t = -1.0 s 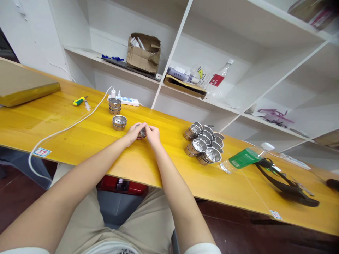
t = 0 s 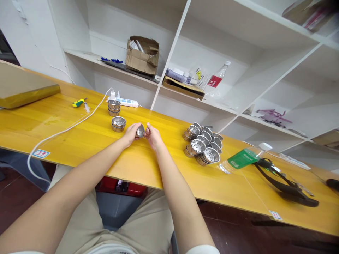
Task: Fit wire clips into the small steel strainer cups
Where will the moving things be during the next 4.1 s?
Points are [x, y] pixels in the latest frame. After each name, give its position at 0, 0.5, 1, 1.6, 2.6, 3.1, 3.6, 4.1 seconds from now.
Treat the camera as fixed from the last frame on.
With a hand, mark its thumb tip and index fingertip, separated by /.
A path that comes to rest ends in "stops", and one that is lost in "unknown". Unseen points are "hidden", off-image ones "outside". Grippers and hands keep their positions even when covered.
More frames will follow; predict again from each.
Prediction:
right hand: [147, 120]/[150, 131] [159, 126]/[155, 130] [163, 129]/[160, 132] [160, 134]/[159, 135] [156, 134]/[155, 133] stops

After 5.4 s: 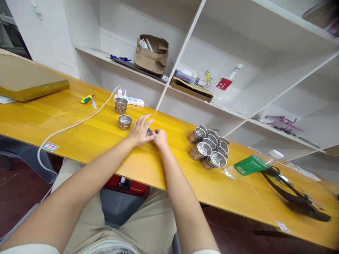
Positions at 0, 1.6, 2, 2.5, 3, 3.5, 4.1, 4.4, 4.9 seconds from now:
thin wire clip: hidden hidden [163, 132] [152, 130] stops
left hand: [155, 135]/[155, 121] [151, 136]/[149, 125] [150, 136]/[147, 125] [151, 140]/[150, 127] [152, 140]/[152, 130] stops

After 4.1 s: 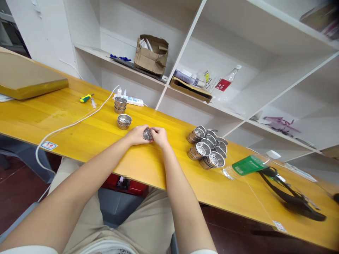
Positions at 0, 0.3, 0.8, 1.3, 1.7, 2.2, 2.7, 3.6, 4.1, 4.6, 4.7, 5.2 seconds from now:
left hand: [153, 141]/[151, 131] [152, 141]/[151, 131] [152, 141]/[150, 130] [152, 142]/[150, 128] [152, 142]/[150, 129] [152, 142]/[150, 130] [150, 140]/[151, 129] [152, 138]/[151, 125] [153, 139]/[152, 126] [151, 138]/[152, 126] [150, 137]/[153, 126] [149, 135]/[152, 124]

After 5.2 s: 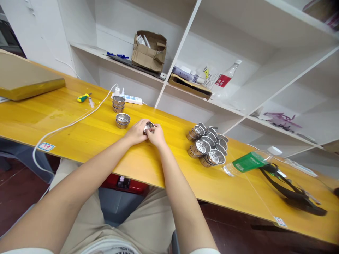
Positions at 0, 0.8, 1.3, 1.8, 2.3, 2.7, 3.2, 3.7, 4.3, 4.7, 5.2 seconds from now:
small steel strainer cup: [149, 128] [147, 127] [149, 127] [148, 126] [147, 126] [148, 125] [163, 124] [166, 128] [170, 132] stops
small steel strainer cup: [123, 119] [123, 119] [123, 119] [123, 119] [123, 119] [123, 119] [123, 119] [125, 118] [125, 117] [135, 117] [143, 128]
thin wire clip: hidden hidden hidden hidden hidden hidden [160, 136] [160, 136] [159, 134] [157, 132] [154, 127]
left hand: [148, 134]/[150, 122] [149, 133]/[149, 121] [148, 133]/[150, 121] [149, 132]/[149, 120] [149, 132]/[149, 119] [152, 132]/[150, 118] [143, 121]/[139, 110] [131, 120]/[123, 112] [130, 120]/[123, 112] [139, 122]/[137, 110] [147, 134]/[146, 119]
right hand: [147, 130]/[146, 134] [152, 123]/[154, 125] [150, 127]/[149, 128] [145, 124]/[148, 133] [147, 123]/[150, 131] [153, 122]/[155, 123] [168, 126]/[168, 126] unknown

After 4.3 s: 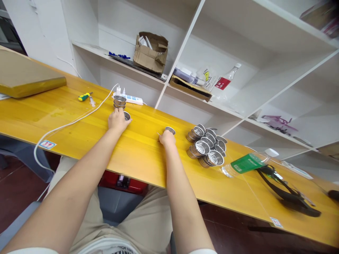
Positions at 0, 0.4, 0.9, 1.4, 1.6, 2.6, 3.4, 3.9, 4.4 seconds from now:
small steel strainer cup: [126, 116] [137, 117] [144, 128] [145, 130] [145, 129] [146, 127] [145, 128] [146, 129] [148, 129]
thin wire clip: [159, 135] [157, 132] [155, 127] [150, 127] [149, 127] [148, 127] [147, 128] [149, 127] hidden
left hand: [131, 120]/[124, 112] [140, 122]/[138, 110] [148, 134]/[146, 119] [148, 136]/[149, 122] [148, 135]/[149, 122] [147, 133]/[148, 120] [147, 135]/[148, 122] [147, 135]/[150, 122] [151, 135]/[151, 122]
right hand: [160, 137]/[162, 136] [159, 137]/[159, 137] [154, 124]/[155, 124] [150, 123]/[152, 124] [149, 124]/[151, 125] [148, 128]/[145, 125] [149, 129]/[144, 127] [149, 128]/[149, 128] [151, 128]/[152, 129]

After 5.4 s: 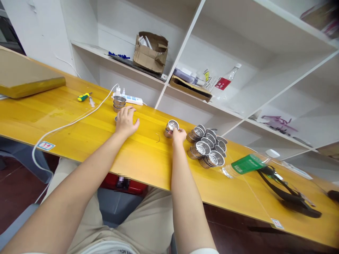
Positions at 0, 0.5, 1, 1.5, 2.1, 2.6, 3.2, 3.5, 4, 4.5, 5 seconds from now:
small steel strainer cup: [118, 120] [131, 123] [133, 124] [133, 125] [133, 124] [142, 130] [143, 130] stops
thin wire clip: [158, 139] [158, 139] [158, 139] [158, 139] [158, 139] [157, 140] [154, 133] [155, 129] [152, 128] [149, 129] [149, 130]
left hand: [138, 121]/[137, 112] [134, 127]/[131, 120] [136, 128]/[134, 122] [136, 129]/[134, 122] [138, 128]/[134, 119] [145, 135]/[144, 123] [147, 135]/[143, 121] [147, 136]/[144, 121] [147, 138]/[147, 124] stops
right hand: [175, 129]/[177, 128] [162, 128]/[162, 131] [168, 129]/[169, 128] [169, 129]/[169, 130] [173, 125]/[172, 125] [158, 139]/[158, 139] [154, 130]/[155, 131] [156, 123]/[157, 127] [154, 122]/[154, 126] [152, 124]/[152, 126] [153, 126]/[154, 129]

